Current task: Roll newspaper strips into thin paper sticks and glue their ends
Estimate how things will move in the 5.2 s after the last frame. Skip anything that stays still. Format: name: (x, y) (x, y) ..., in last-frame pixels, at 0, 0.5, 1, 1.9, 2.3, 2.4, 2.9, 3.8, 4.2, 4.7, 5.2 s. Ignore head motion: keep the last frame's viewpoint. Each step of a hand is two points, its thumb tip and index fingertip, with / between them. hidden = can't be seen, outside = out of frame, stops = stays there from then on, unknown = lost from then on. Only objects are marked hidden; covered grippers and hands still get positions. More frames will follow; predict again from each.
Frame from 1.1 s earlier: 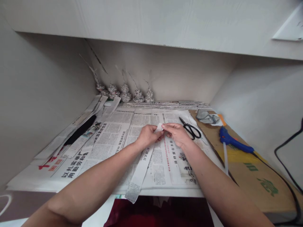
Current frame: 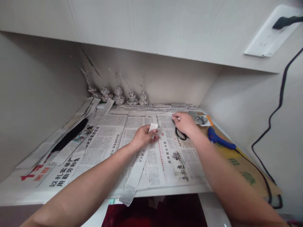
crumpled grey cloth: (199, 119) (193, 116) (195, 119) stops
left hand: (157, 130)/(158, 132) (157, 128)/(159, 131) (157, 128)/(158, 130) (158, 129)/(158, 135) (158, 132)/(158, 136) (159, 133)/(158, 136) (159, 131)/(158, 135) (158, 132)/(158, 136) (160, 134)/(157, 138) (159, 132)/(159, 137) (162, 134)/(160, 138)
right hand: (175, 117)/(174, 115) (198, 119)/(198, 121) (166, 121)/(165, 124) (157, 126)/(157, 129) (157, 125)/(159, 130) (157, 125)/(159, 131) (155, 128)/(155, 132) (156, 127)/(156, 129) stops

